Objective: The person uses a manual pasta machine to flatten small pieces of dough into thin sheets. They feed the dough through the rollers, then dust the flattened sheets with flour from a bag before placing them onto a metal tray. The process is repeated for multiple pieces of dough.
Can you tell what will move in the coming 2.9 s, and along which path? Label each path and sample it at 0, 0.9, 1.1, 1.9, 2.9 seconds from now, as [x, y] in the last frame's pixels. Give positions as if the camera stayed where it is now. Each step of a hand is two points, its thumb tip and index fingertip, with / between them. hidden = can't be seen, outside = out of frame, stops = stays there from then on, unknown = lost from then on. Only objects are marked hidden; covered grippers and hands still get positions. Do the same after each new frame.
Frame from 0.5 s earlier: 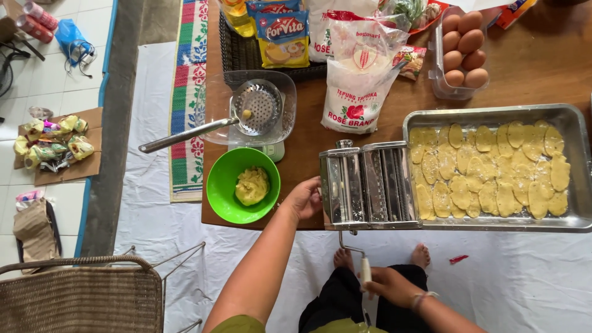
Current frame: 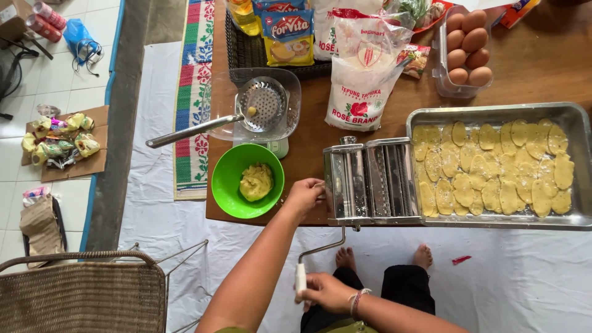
pasta machine crank with white grip: [301, 275] [401, 280] [380, 267] [296, 282] [382, 268]
small flattened dough piece: hidden [337, 179] [337, 178] [338, 177] [357, 178]
left hand: [326, 185]/[328, 184] [337, 177]/[338, 173] [336, 175]/[339, 173] [335, 172]/[339, 173] [330, 146]/[331, 146]
right hand: [297, 296]/[296, 293] [400, 300]/[393, 298] [378, 286]/[371, 283] [293, 306]/[292, 304] [381, 287]/[384, 290]

